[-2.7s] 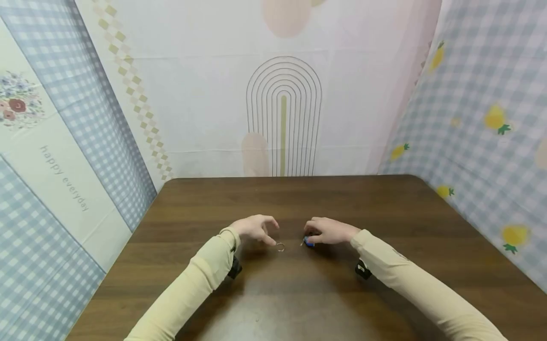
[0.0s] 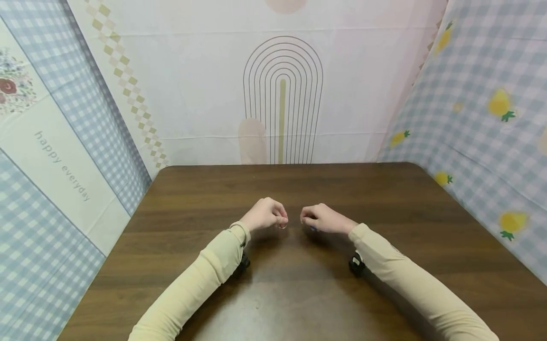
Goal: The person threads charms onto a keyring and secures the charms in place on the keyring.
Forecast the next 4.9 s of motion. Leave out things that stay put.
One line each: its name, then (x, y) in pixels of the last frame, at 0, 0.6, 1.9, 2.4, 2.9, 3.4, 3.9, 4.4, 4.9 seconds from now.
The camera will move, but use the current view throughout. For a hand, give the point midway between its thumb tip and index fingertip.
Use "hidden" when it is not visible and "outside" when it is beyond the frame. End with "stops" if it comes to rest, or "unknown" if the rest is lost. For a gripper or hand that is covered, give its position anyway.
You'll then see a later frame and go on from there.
metal keyring: (283, 225) (289, 204) (291, 206) (292, 206) (294, 201) stops
blue charm with short chain: (311, 227) (308, 213) (306, 211) (307, 205) (312, 208) (311, 199) stops
left hand: (289, 222) (292, 206) stops
right hand: (304, 221) (299, 208) (298, 204) (299, 205) (300, 201) stops

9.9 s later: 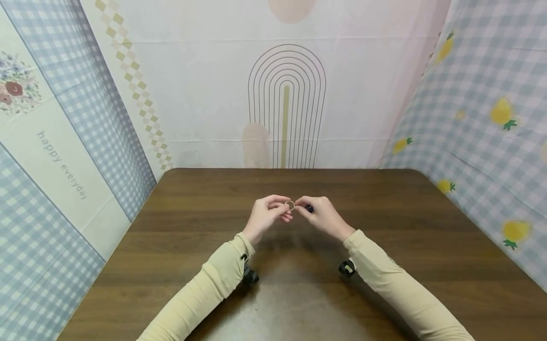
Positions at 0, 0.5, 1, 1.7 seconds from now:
metal keyring: (290, 205) (289, 214) (287, 219) (281, 239)
blue charm with short chain: (309, 207) (308, 213) (307, 215) (301, 240)
left hand: (292, 203) (292, 211) (289, 217) (282, 237)
right hand: (296, 207) (296, 214) (299, 218) (301, 236)

